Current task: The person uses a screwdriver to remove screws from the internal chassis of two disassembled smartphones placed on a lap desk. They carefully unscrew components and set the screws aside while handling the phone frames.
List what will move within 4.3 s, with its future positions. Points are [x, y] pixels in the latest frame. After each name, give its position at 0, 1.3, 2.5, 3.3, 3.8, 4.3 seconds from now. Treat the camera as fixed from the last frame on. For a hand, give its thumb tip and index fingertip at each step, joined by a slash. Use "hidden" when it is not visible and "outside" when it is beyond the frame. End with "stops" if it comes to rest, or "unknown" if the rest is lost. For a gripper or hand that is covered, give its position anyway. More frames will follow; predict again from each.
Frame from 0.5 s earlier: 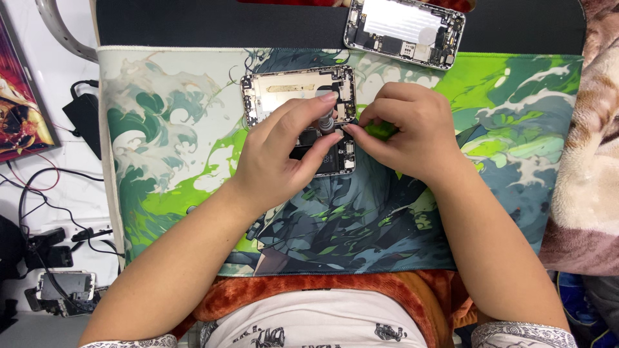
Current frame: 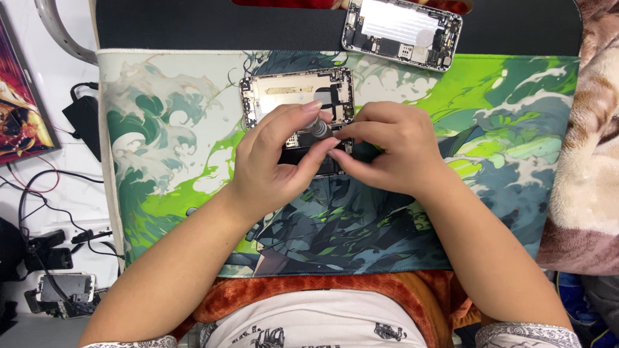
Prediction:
small gray precision screwdriver: [320, 130] [323, 130] hidden [330, 151] [258, 62] [276, 69]
left hand: [335, 142]/[315, 107] [334, 141]/[324, 106] [336, 161]/[347, 157] [332, 147]/[339, 141] [276, 83]/[231, 41] [294, 89]/[253, 48]
right hand: [339, 152]/[343, 135] [357, 133]/[365, 122] [358, 133]/[366, 124] [358, 132]/[363, 123] [355, 129]/[361, 121] [353, 125]/[356, 115]

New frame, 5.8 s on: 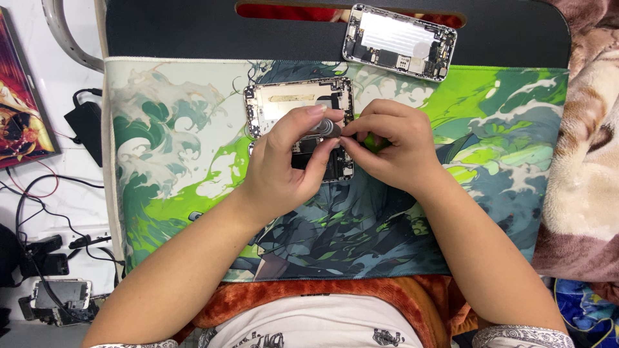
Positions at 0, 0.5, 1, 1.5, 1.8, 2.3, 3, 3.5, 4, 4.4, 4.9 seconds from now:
small gray precision screwdriver: [326, 128] [327, 129] [320, 141] [346, 170] [348, 171] hidden hidden hidden hidden [365, 181] [265, 82]
left hand: [336, 142]/[320, 111] [336, 143]/[322, 112] [332, 156]/[317, 124] [353, 181]/[354, 151] [353, 180]/[357, 152] [371, 207]/[382, 207] [369, 210]/[370, 212] [364, 208]/[372, 208] [371, 225]/[377, 225] [359, 196]/[386, 184] [283, 99]/[242, 59]
right hand: [346, 141]/[347, 130] [346, 142]/[346, 133] [357, 140]/[363, 125] [356, 147]/[373, 140] [356, 149]/[373, 140] [354, 145]/[373, 140] [353, 145]/[371, 140] [351, 144]/[371, 139] [350, 145]/[368, 139] [353, 147]/[367, 138] [351, 142]/[367, 137]

